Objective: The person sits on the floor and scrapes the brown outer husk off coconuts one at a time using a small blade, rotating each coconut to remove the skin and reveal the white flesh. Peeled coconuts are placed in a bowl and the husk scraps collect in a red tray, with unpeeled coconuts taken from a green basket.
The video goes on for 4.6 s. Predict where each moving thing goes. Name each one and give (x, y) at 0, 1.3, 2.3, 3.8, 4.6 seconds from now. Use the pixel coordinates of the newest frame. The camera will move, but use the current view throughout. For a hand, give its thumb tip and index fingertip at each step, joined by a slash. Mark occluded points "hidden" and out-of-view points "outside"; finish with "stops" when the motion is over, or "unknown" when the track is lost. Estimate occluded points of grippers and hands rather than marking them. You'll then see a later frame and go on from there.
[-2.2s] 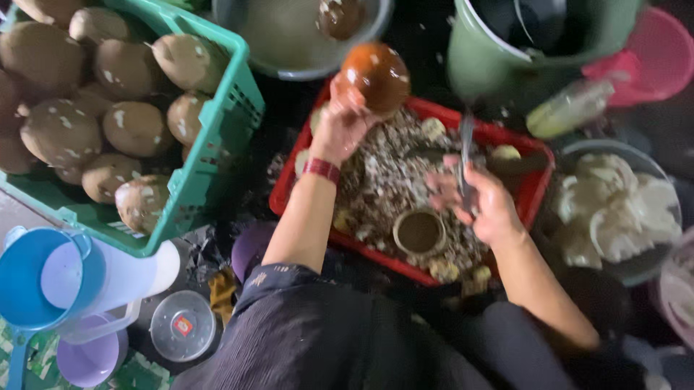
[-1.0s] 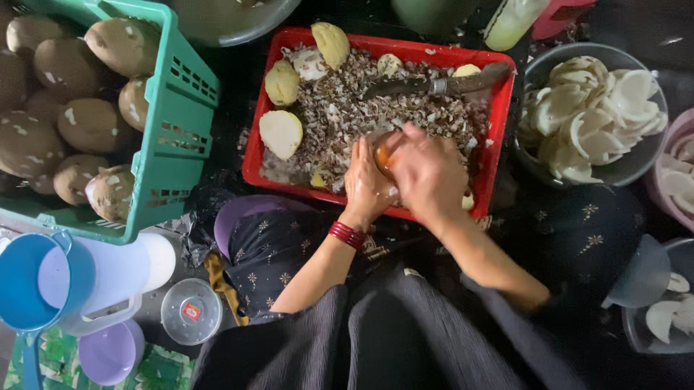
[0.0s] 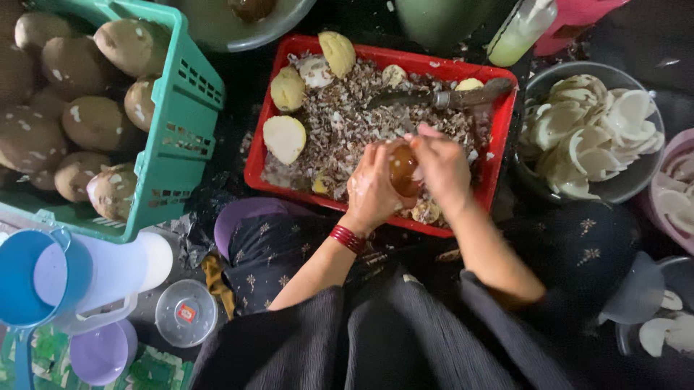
right hand: (412, 149)/(406, 148) (415, 154)/(409, 152) (409, 136)/(399, 140) (401, 153)/(399, 152) (413, 130)/(403, 139)

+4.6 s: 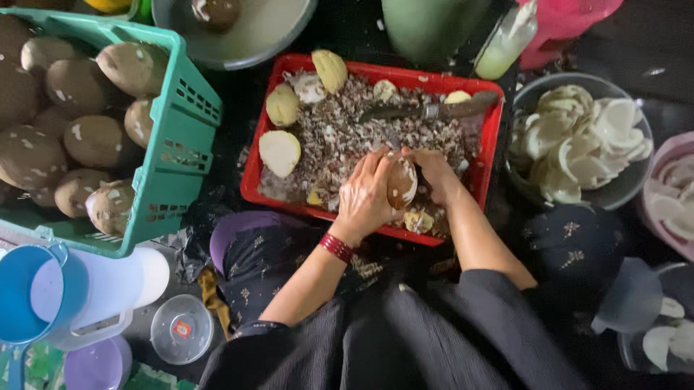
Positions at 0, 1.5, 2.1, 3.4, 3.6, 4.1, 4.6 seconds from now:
coconut: (397, 181) (393, 173) (382, 183) (389, 174) (392, 180) (387, 175) (394, 178)
small black-handled peeler: hidden (400, 137) (379, 174) (400, 154) (400, 152) (400, 146) (400, 141)
left hand: (403, 205)/(394, 151) (403, 201)/(384, 151) (403, 185)/(392, 148) (403, 197)/(387, 150) (405, 199)/(386, 152) (406, 190)/(383, 152) (405, 202)/(384, 151)
right hand: (406, 142)/(397, 151) (401, 147)/(393, 147) (396, 169)/(396, 161) (404, 163)/(400, 151) (399, 169)/(395, 169) (396, 160)/(393, 159) (402, 151)/(394, 148)

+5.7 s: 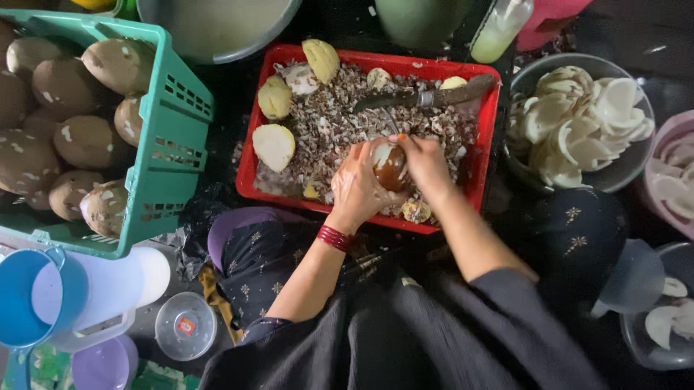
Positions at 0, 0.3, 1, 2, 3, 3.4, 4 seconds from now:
small black-handled peeler: (395, 130) (390, 132) (380, 137) (413, 138) (417, 139) (417, 133) (417, 125)
left hand: (400, 197)/(381, 141) (399, 195)/(383, 141) (399, 191)/(382, 148) (399, 197)/(388, 141) (403, 187)/(382, 139) (398, 187)/(378, 140) (390, 200)/(351, 138)
right hand: (396, 142)/(390, 145) (393, 143)/(389, 147) (391, 145)/(392, 144) (413, 126)/(400, 128) (421, 133)/(406, 133) (400, 147)/(395, 145) (421, 136)/(412, 133)

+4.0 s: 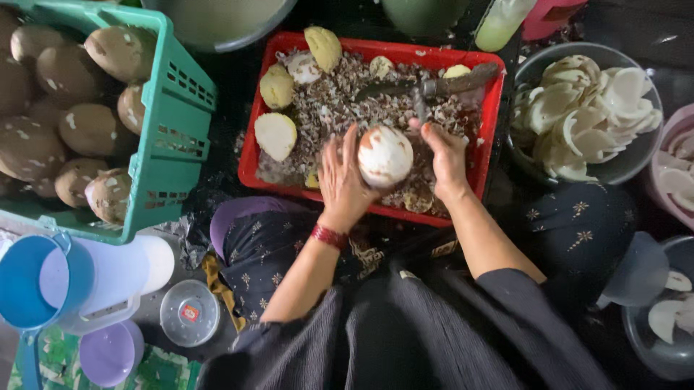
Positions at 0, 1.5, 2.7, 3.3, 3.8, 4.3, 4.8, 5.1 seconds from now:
small black-handled peeler: (422, 117) (423, 162) hidden hidden hidden hidden hidden (406, 137)
left hand: (394, 193)/(355, 129) (401, 181)/(394, 127) (403, 183)/(389, 133) (405, 185)/(389, 136) (400, 188)/(387, 133) (403, 184)/(385, 136) (403, 183)/(386, 129) (402, 187)/(398, 131)
right hand: (426, 128)/(416, 125) (415, 146)/(406, 125) (390, 157)/(390, 153) (393, 142)/(391, 152) (405, 127)/(398, 139) (394, 128)/(386, 133) (395, 135)/(392, 131) (403, 149)/(399, 132)

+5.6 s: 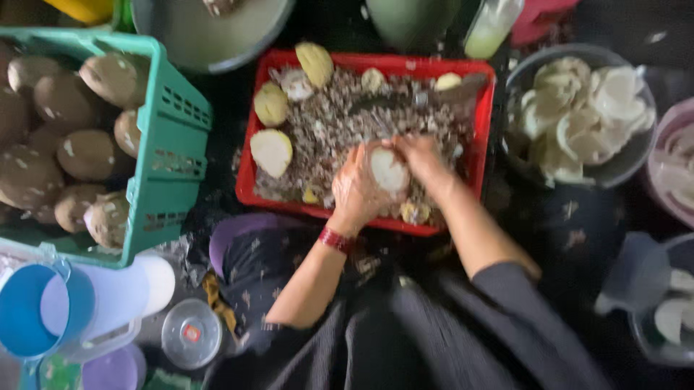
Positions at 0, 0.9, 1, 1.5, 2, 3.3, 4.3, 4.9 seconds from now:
small black-handled peeler: (401, 141) (401, 128) (398, 131) (371, 153) hidden hidden (407, 125) (412, 133)
left hand: (405, 194)/(381, 145) (398, 189)/(372, 138) (401, 187)/(373, 138) (404, 185)/(378, 142) (401, 191)/(370, 134) (397, 189)/(379, 143) (404, 194)/(367, 139) (402, 190)/(375, 141)
right hand: (393, 143)/(386, 153) (407, 137)/(395, 141) (401, 149)/(394, 151) (390, 153)/(391, 151) (408, 143)/(400, 147) (399, 129)/(393, 142) (402, 132)/(394, 142) (392, 145)/(389, 152)

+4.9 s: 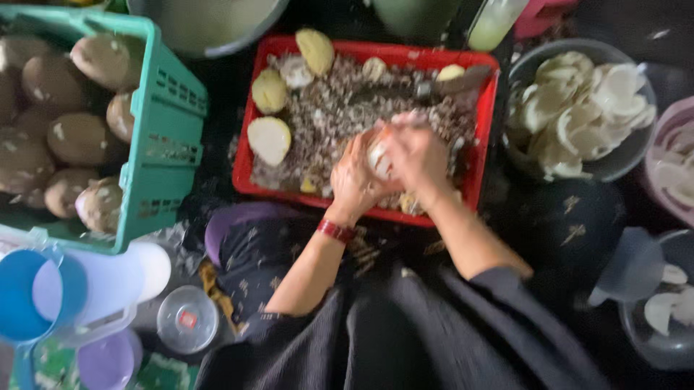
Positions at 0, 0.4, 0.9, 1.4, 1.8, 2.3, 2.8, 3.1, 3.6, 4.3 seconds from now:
coconut: (383, 158) (384, 152) (391, 152) (384, 159) (390, 153) (386, 155) (319, 115) (328, 113) (309, 107) outside
small black-handled peeler: (413, 122) (416, 128) (405, 113) (374, 161) (393, 150) (417, 137) (417, 137) (417, 137) hidden hidden
large curved knife: (421, 89) (421, 89) (421, 89) (421, 89) (421, 89) (425, 86) (410, 71) (352, 132) (343, 133) outside
left hand: (402, 181)/(376, 130) (403, 183)/(377, 131) (409, 177)/(377, 125) (402, 180)/(381, 135) (401, 177)/(377, 129) (396, 169)/(392, 122) (282, 113)/(312, 98) (292, 110)/(320, 95) (264, 110)/(302, 88) outside
right hand: (392, 135)/(390, 141) (419, 128)/(405, 128) (401, 138)/(395, 134) (389, 150)/(390, 139) (395, 136)/(401, 130) (433, 105)/(427, 87) (422, 106)/(427, 104) (374, 150)/(382, 153) (356, 144)/(370, 149) (49, 235)/(29, 205)

